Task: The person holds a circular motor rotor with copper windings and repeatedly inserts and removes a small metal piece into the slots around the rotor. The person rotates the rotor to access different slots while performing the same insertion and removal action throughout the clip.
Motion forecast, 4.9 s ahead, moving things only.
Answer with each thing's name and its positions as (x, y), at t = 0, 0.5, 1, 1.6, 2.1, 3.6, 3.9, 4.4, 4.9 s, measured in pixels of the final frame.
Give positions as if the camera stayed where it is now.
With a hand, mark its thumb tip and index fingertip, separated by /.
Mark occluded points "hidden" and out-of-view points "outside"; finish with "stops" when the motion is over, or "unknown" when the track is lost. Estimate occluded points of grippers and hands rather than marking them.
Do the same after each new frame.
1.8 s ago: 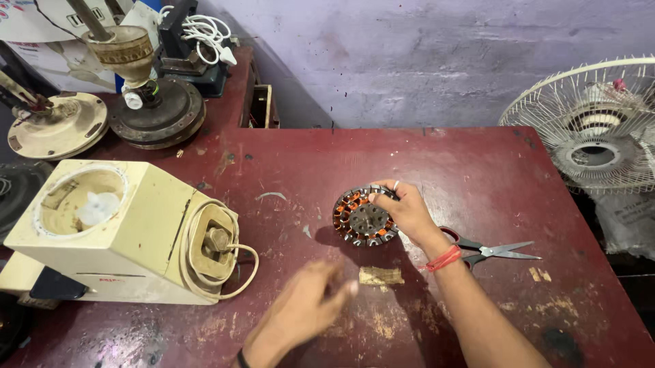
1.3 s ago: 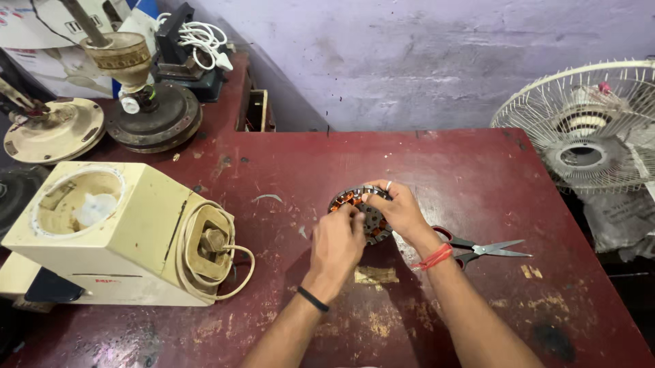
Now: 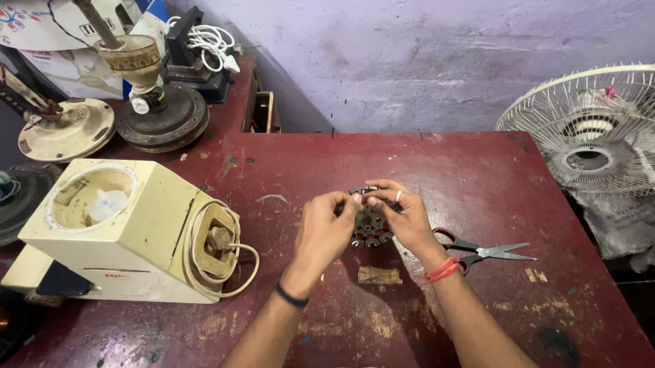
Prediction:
left hand: (355, 197)/(356, 208) (354, 189)/(354, 205) (355, 192)/(356, 207) (361, 205)/(364, 217) (357, 234)/(367, 231) (334, 311)/(343, 318) (313, 344)/(315, 353) (317, 228)/(307, 202) (366, 195)/(367, 180)
right hand: (370, 203)/(365, 197) (370, 200)/(378, 186) (366, 199)/(363, 182) (369, 203)/(361, 192) (373, 200)/(364, 191) (370, 199)/(367, 195) (370, 200)/(368, 195) (370, 200)/(367, 192) (377, 195)/(373, 189)

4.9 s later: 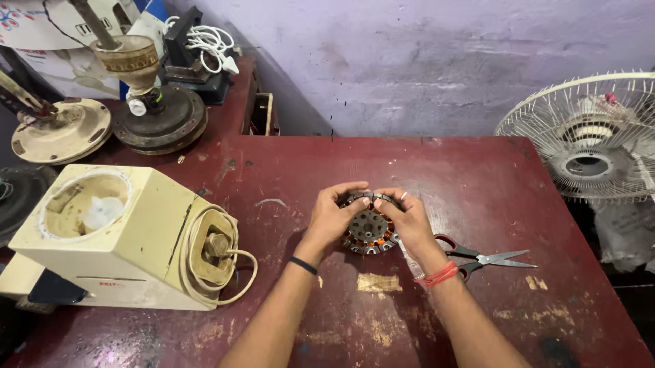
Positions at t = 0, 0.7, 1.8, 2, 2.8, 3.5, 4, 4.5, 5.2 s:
round motor rotor with copper windings: (368, 223) (367, 223) (366, 223) (364, 222) (364, 222) (364, 188) stops
left hand: (367, 202)/(368, 186) (366, 206)/(368, 193) (368, 202)/(370, 194) (364, 201)/(367, 195) (361, 201)/(364, 197) (357, 166)/(360, 161) (351, 157)/(359, 152) (349, 158)/(362, 155) (356, 166)/(362, 159)
right hand: (378, 202)/(373, 196) (381, 205)/(375, 198) (379, 201)/(373, 196) (375, 204)/(372, 200) (336, 244)/(351, 248) (375, 187)/(362, 167) (360, 178)/(359, 163) (357, 176)/(356, 163) (368, 192)/(364, 184)

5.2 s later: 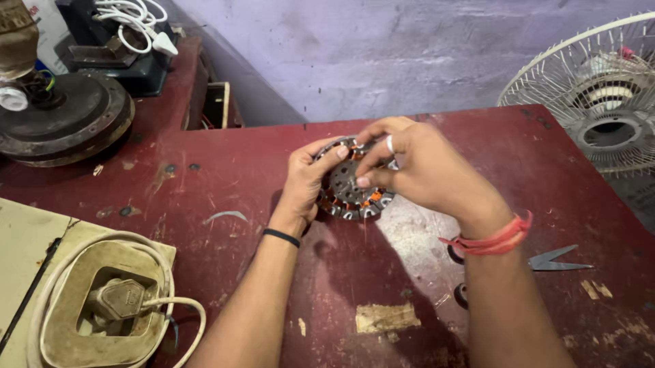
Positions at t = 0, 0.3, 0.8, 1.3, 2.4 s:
left hand: (344, 150)/(351, 140) (345, 148)/(351, 139) (344, 148)/(350, 140) (340, 145)/(349, 137) (331, 145)/(342, 142)
right hand: (365, 186)/(358, 174) (376, 198)/(365, 189) (304, 345)/(287, 339) (357, 166)/(335, 142) (333, 168)/(331, 154)

